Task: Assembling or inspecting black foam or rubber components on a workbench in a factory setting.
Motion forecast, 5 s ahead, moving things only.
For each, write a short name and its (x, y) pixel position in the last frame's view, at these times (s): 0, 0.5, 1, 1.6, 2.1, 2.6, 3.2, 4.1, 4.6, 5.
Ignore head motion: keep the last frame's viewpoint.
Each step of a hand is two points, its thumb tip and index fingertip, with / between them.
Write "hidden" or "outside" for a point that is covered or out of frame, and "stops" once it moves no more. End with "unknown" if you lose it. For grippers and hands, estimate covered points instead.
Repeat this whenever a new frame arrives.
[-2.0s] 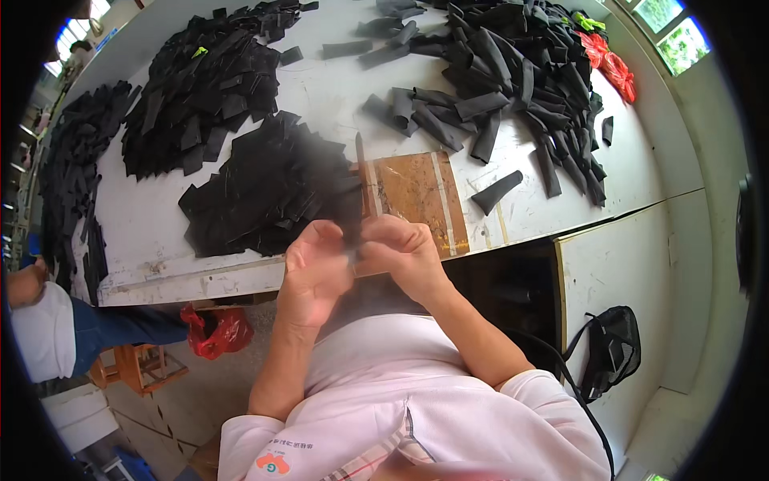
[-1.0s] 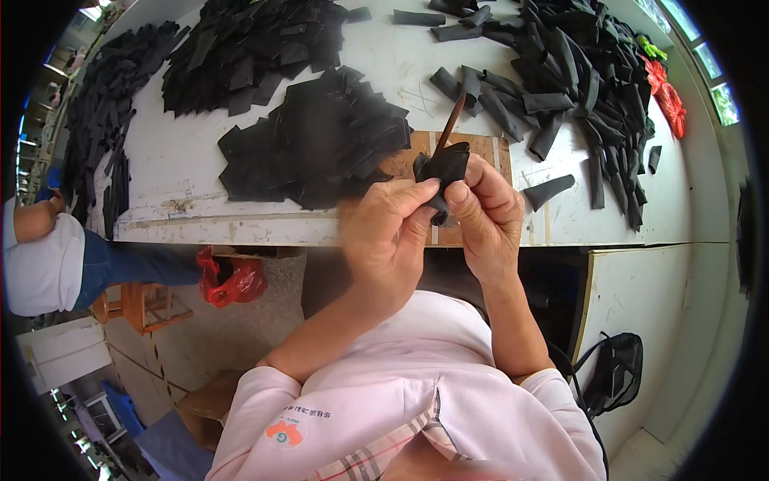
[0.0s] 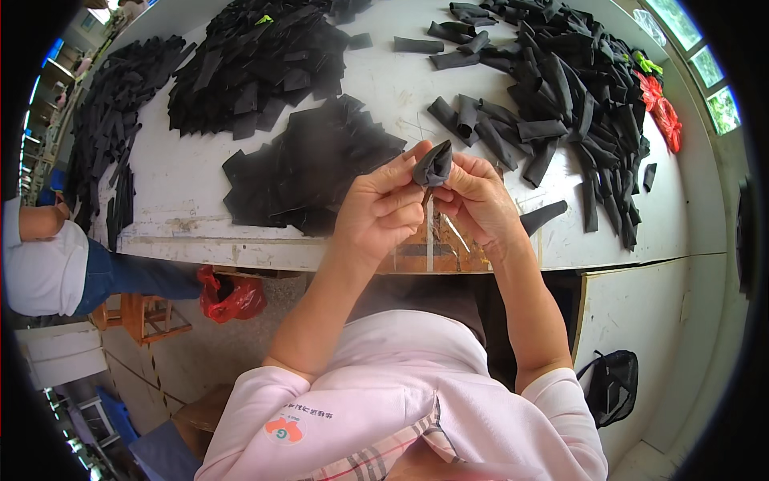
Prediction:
black fabric sleeve: (433, 165) (435, 169) (444, 175) (445, 148) (442, 159) (575, 48) hidden hidden hidden hidden
black fabric sleeve: hidden hidden hidden hidden hidden hidden (337, 90) (428, 249) (392, 241) (388, 260)
left hand: (405, 158)/(431, 143) (421, 175)/(430, 170) (438, 170)/(441, 147) (472, 170)/(469, 152) (441, 149)/(449, 131) (315, 107)/(308, 87) (313, 105)/(310, 101) (388, 263)/(391, 249) (386, 254)/(385, 252) (385, 274)/(388, 241)
right hand: (445, 153)/(441, 179) (442, 164)/(436, 188) (438, 169)/(434, 191) (437, 192)/(444, 195) (435, 194)/(442, 197) (570, 71)/(529, 80) (415, 228)/(410, 232) (428, 238)/(417, 241) (405, 259)/(405, 248) (406, 253)/(408, 256)

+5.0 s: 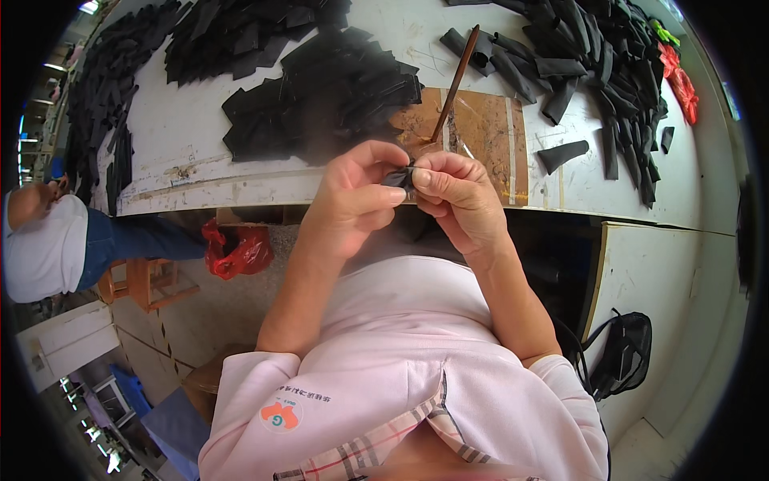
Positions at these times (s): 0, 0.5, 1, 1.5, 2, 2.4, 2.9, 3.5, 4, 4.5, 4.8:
black fabric sleeve: (401, 178) (411, 177) (453, 117) (453, 68) (449, 80) (434, 58) (462, 69) (447, 71) (467, 83) (431, 53) (432, 77)
left hand: (398, 193)/(401, 157) (393, 178)/(393, 151) (441, 98)/(442, 83) (417, 60)/(425, 61) (430, 69)/(433, 50) (420, 66)/(424, 53) (457, 75)/(465, 68) (458, 59)/(465, 53) (477, 57)/(474, 45) (382, 11)/(405, 10) (399, 34)/(418, 39)
right hand: (421, 171)/(424, 175) (431, 156)/(426, 168) (473, 81)/(472, 97) (469, 54)/(465, 75) (464, 75)/(457, 101) (448, 88)/(477, 86) (446, 102)/(452, 100) (440, 114)/(450, 123) (439, 117)/(451, 119) (434, 117)/(473, 108) (431, 126)/(461, 127)

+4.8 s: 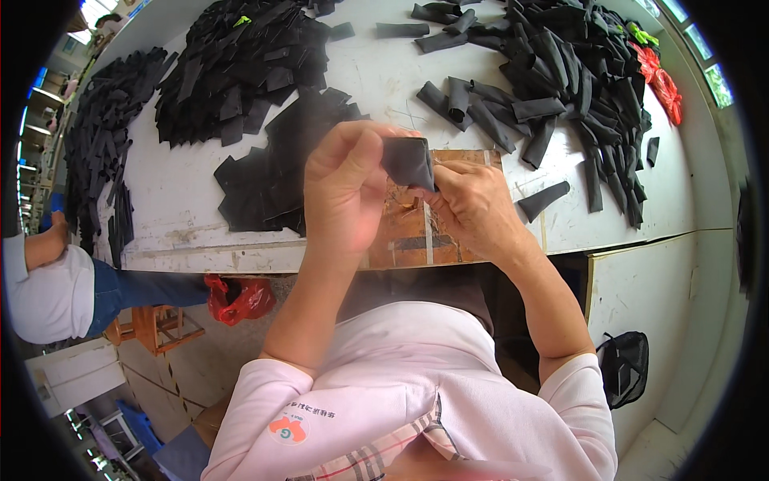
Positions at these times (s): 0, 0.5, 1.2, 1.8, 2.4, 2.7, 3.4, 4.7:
black fabric sleeve: hidden hidden (382, 200) (414, 237) (413, 242) (399, 238) (385, 224) (422, 229)
left hand: (369, 136)/(389, 135) (410, 152)/(401, 142) (325, 213)/(323, 207) (390, 244)/(396, 244) (395, 236)/(399, 236) (405, 243)/(400, 241) (364, 231)/(365, 219) (406, 177)/(448, 114)
right hand: (410, 203)/(440, 198) (548, 35)/(510, 46) (395, 229)/(371, 225) (413, 230)/(421, 225) (418, 247)/(424, 233) (401, 250)/(407, 234) (398, 229)/(397, 243) (514, 148)/(446, 142)

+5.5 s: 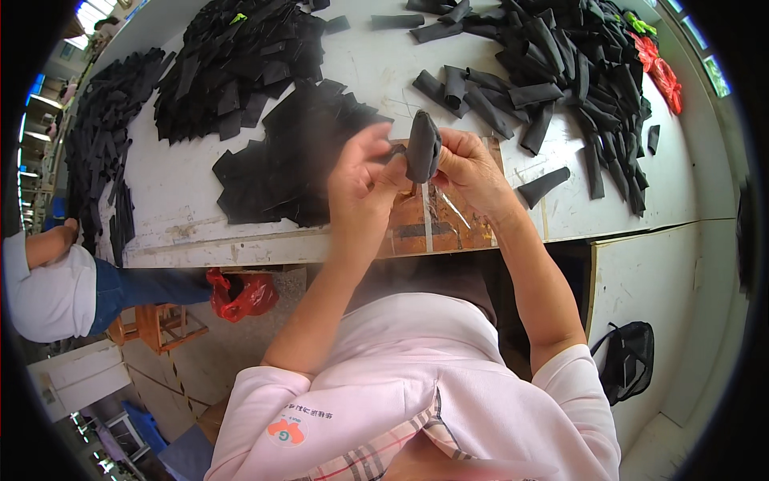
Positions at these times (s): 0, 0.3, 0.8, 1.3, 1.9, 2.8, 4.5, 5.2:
black fabric sleeve: (422, 147) (433, 145) (434, 135) (402, 146) (435, 145) (541, 71) stops
black fabric sleeve: hidden hidden hidden hidden hidden (368, 154) (389, 191) (383, 181)
left hand: (404, 156)/(385, 126) (382, 127)/(393, 120) (416, 112)/(419, 92) (376, 153)/(377, 131) (400, 119)/(421, 108) (326, 122)/(327, 117) (391, 213)/(388, 213) (375, 219)/(355, 194)
right hand: (426, 140)/(426, 169) (431, 164)/(443, 148) (416, 165)/(431, 151) (414, 184)/(427, 173) (421, 172)/(425, 171) (420, 205)/(414, 224) (388, 241)/(401, 208) (404, 213)/(403, 203)

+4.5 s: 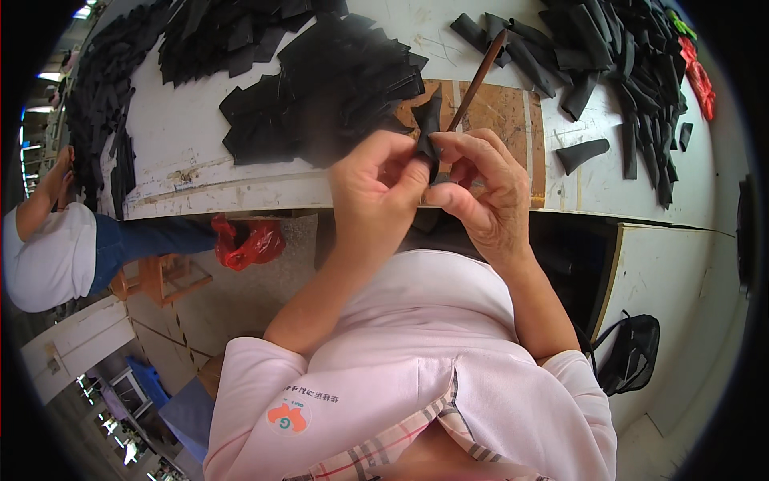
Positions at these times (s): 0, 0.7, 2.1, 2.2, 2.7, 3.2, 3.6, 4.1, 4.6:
black fabric sleeve: (427, 130) (420, 119) (510, 53) (479, 34) (474, 83) (465, 79) (483, 89) (453, 80) hidden
left hand: (426, 155)/(424, 156) (408, 161)/(386, 130) (468, 35)/(489, 9) (434, 7)/outside (464, 80)/(452, 33) (457, 84)/(457, 66) (521, 95)/(514, 84) (397, 47)/(412, 35) (391, 124)/(377, 101)
right hand: (423, 187)/(439, 151) (440, 158)/(441, 146) (539, 10)/(524, 54) outside/(508, 46) (465, 71)/(466, 101) (464, 114)/(480, 118) (462, 122)/(465, 128) (451, 123)/(455, 122) outside/(565, 1)

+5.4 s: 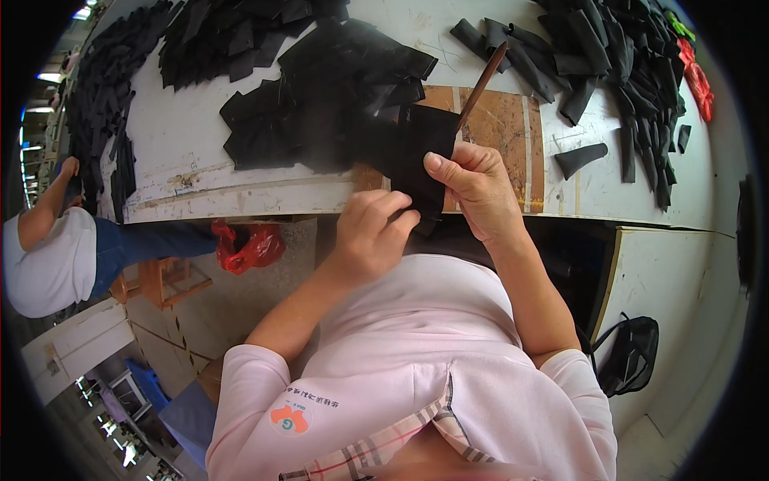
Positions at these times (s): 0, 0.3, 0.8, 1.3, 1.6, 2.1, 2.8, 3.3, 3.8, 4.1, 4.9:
black fabric sleeve: (425, 162) (427, 149) (399, 140) (335, 118) (368, 133) (428, 134) (476, 155) (522, 76) (459, 91) (485, 92) (478, 85)
left hand: (404, 217)/(412, 212) (377, 150)/(375, 141) (375, 155)/(367, 130) (307, 158)/(305, 154) (379, 173)/(372, 165) (424, 186)/(424, 161) (467, 172)/(463, 141) (481, 69)/(477, 32) (426, 81)/(453, 73) (485, 91)/(484, 48) (501, 117)/(495, 98)
right hand: (428, 155)/(432, 173) (427, 170)/(442, 173) (430, 172)/(429, 162) (404, 144)/(403, 99) (389, 181)/(390, 159) (439, 178)/(442, 181) (495, 162)/(500, 165) (564, 32)/(534, 73) (477, 83)/(471, 114) (472, 82)/(469, 107) (464, 124)/(464, 130)

